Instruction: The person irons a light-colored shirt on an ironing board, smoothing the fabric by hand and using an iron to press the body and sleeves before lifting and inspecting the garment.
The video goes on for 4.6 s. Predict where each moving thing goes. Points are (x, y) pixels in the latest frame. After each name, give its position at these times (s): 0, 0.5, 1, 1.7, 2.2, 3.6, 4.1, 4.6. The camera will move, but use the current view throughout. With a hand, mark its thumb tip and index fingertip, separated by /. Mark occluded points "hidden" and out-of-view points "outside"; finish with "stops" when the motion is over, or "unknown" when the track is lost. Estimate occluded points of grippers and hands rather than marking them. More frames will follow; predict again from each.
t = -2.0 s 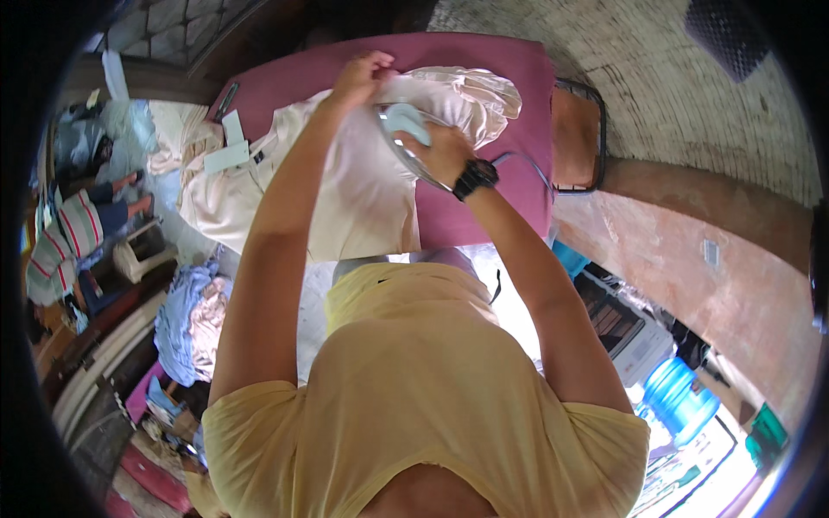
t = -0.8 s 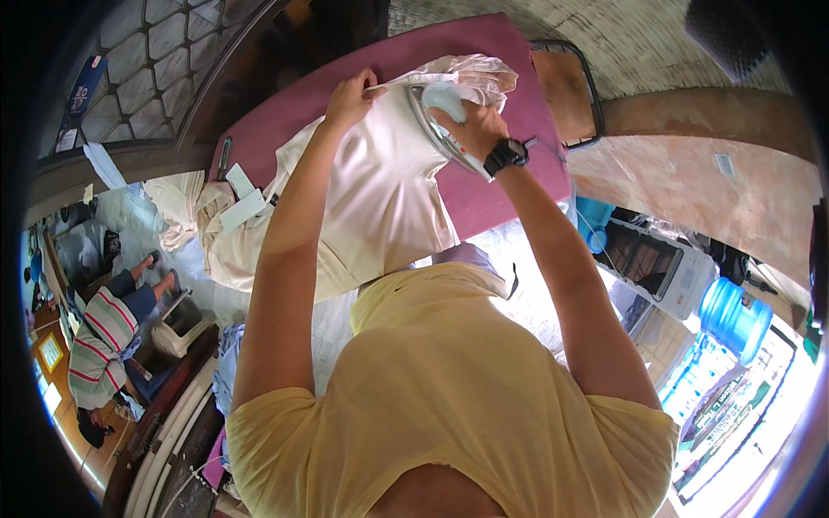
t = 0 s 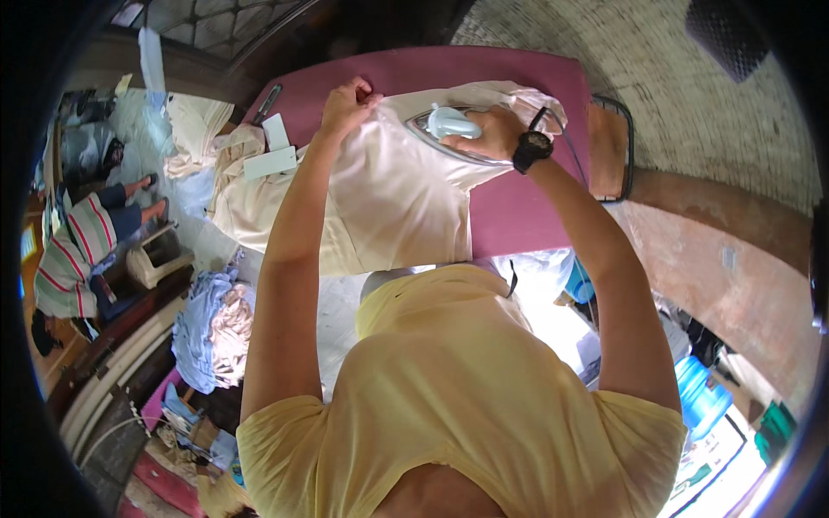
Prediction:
white and pale blue clothes iron: (459, 135) (420, 132) (392, 103) (506, 138) (517, 167) (421, 136) (408, 116) (530, 150)
left hand: (378, 92)/(368, 91) (357, 100)/(346, 102) (340, 89)/(342, 94) (379, 73)/(361, 80) (372, 67)/(359, 84) (347, 83)/(350, 82) (346, 72)/(356, 73) (351, 66)/(359, 74)
right hand: (447, 141)/(459, 121) (399, 122)/(420, 120) (364, 81)/(392, 85) (507, 115)/(521, 126) (524, 136)/(532, 158) (402, 132)/(420, 123) (388, 109)/(413, 103) (531, 126)/(546, 140)

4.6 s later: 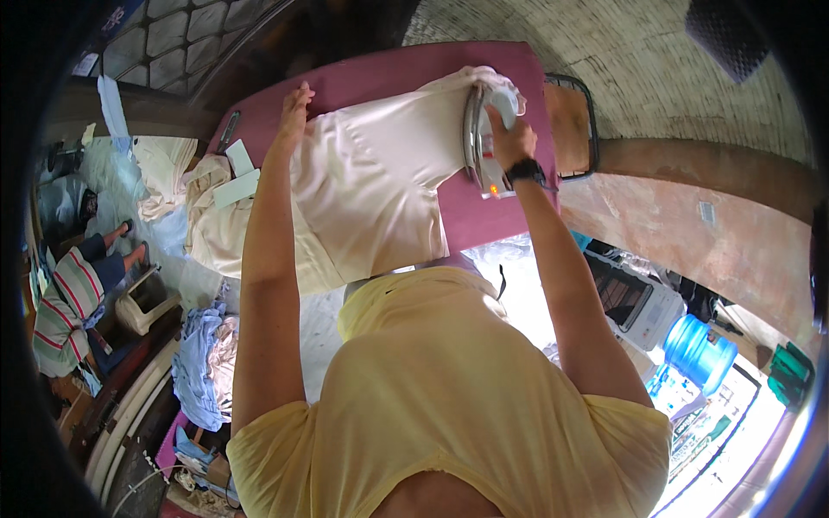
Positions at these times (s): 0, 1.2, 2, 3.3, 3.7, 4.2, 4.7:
white and pale blue clothes iron: (490, 137) (422, 137) (400, 147) (476, 159) (376, 129) (504, 192) (571, 135)
left hand: (304, 84)/(313, 92) (343, 119)/(331, 115) (310, 92)/(314, 95) (330, 119)/(319, 119) (306, 104)/(308, 100) (323, 97)/(318, 97) (330, 119)/(322, 113)
right hand: (486, 114)/(504, 125) (409, 137)/(426, 127) (383, 154)/(400, 139) (465, 152)/(480, 149) (358, 131)/(377, 112) (497, 189)/(505, 184) (573, 103)/(589, 120)

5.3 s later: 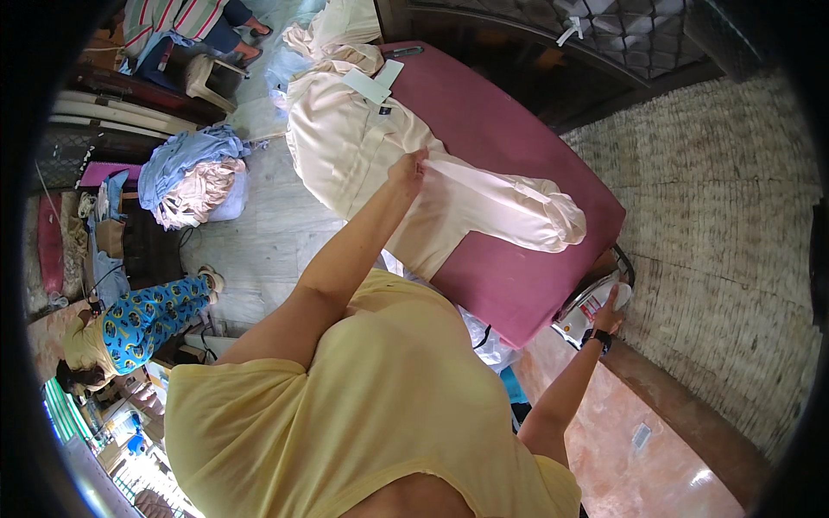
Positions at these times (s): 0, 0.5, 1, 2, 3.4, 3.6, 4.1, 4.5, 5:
cream-colored shirt: (395, 175) (254, 179) (124, 253) (107, 100) (444, 203) (441, 194) (455, 208) (464, 217) (478, 220)
left hand: (424, 145)/(421, 148) (225, 129)/(250, 106) (54, 277)/(52, 257) unknown
right hand: (612, 286)/(611, 305) (518, 167)/(544, 148) (256, 185)/(257, 165) (627, 0)/outside (577, 221)/(590, 216) (531, 246)/(535, 255) (505, 247)/(508, 253) (501, 257)/(508, 247) (484, 262)/(489, 268)

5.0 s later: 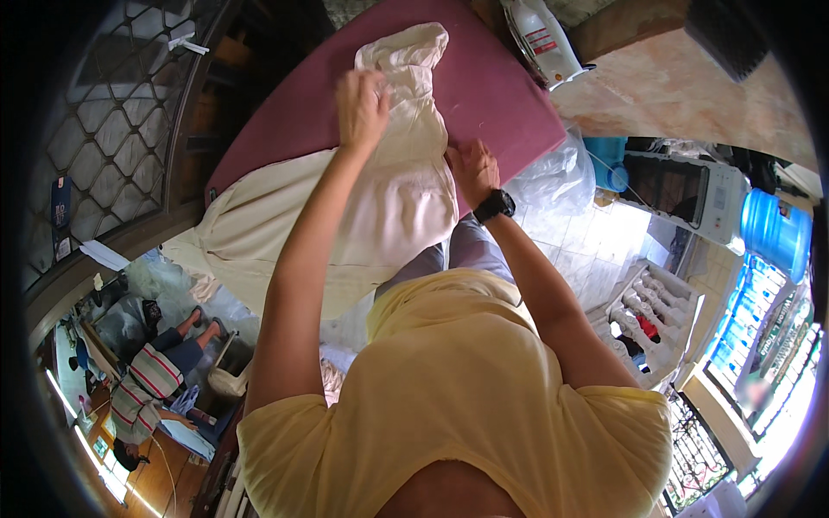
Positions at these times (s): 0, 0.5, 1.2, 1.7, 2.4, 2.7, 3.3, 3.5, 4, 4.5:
white and pale blue clothes iron: (543, 40) (543, 40) (543, 40) (543, 40) (543, 40) (543, 40) (543, 40) (543, 40) (538, 36) (428, 173)
cream-colored shirt: (376, 201) (376, 201) (356, 208) (356, 210) (347, 211) stops
left hand: (389, 92)/(382, 76) (431, 142)/(436, 121) (426, 138)/(428, 122) (435, 142)/(428, 118) (439, 153)/(446, 127) (440, 152)/(446, 125) (449, 156)/(448, 130) (450, 160)/(451, 134) (450, 152)/(450, 130) (433, 65)/(442, 92)
right hand: (451, 151)/(459, 146) (448, 169)/(457, 168) (435, 120)/(446, 118) (442, 123)/(447, 119) (452, 155)/(454, 153) (446, 159)/(455, 155) (456, 178)/(459, 168) (490, 118)/(503, 98) (528, 11)/(540, 24) (416, 169)/(434, 161)

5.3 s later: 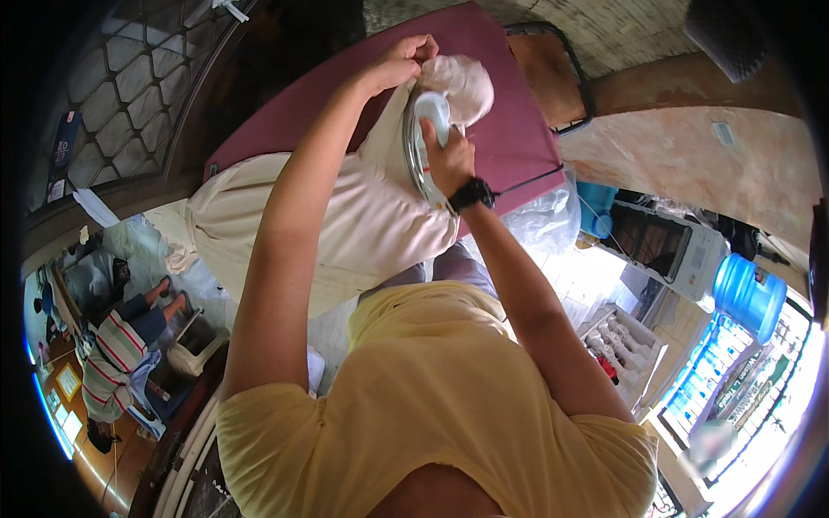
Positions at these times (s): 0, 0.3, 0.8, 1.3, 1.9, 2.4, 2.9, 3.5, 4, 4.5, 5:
white and pale blue clothes iron: (430, 145) (424, 144) (415, 175) (393, 155) (355, 134) (423, 203) (375, 174) (433, 182) (407, 132) (388, 131) (359, 124)
cream-colored shirt: (363, 214) (351, 214) (345, 217) (345, 219) (336, 220) (335, 219) (341, 225) (358, 216) (343, 214) stops
left hand: (417, 69)/(438, 55) (371, 76)/(372, 70) (363, 118)/(358, 111) (351, 156)/(343, 156) (317, 139)/(320, 132) (336, 136)/(332, 138) (301, 121)/(308, 125) (390, 89)/(373, 80) (330, 83)/(329, 75) (320, 110)/(316, 116) (307, 106)/(314, 113)
right hand: (424, 123)/(438, 138) (412, 118)/(432, 137) (401, 152)/(420, 160) (379, 138)/(403, 140) (339, 121)/(370, 126) (422, 214)/(444, 196) (349, 170)/(381, 168) (425, 176)/(440, 178) (394, 109)/(410, 112) (375, 118)/(393, 121) (341, 110)/(364, 111)

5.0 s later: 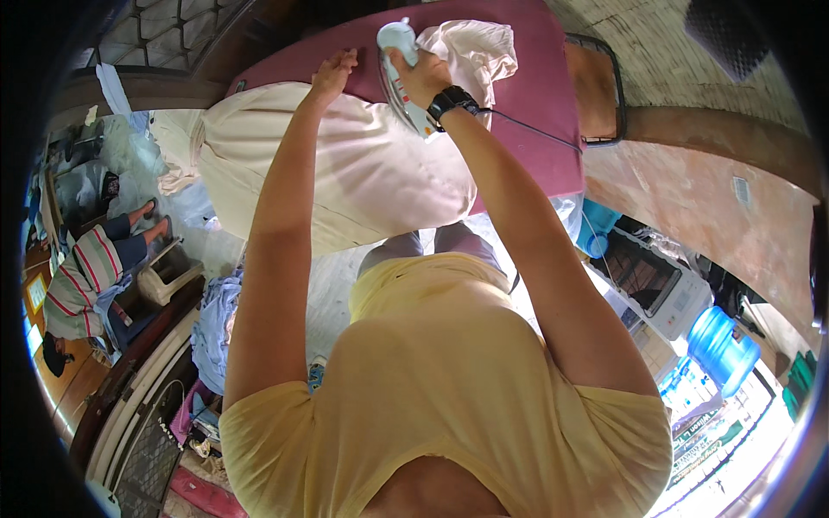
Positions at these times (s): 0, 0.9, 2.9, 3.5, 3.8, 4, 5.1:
white and pale blue clothes iron: (405, 78) (459, 145) (603, 363) (603, 363) (603, 363) hidden hidden
cream-colored shirt: (363, 166) (364, 164) outside (275, 412) (309, 365) (285, 381) (242, 443)
left hand: (350, 52)/(353, 61) (367, 102)/(359, 91) unknown
right hand: (390, 61)/(409, 69) (450, 134)/(462, 138) (406, 239)/(389, 188) (312, 332)/(305, 333) (250, 354)/(249, 356) (182, 410)/(181, 406) (100, 423)/(102, 421)

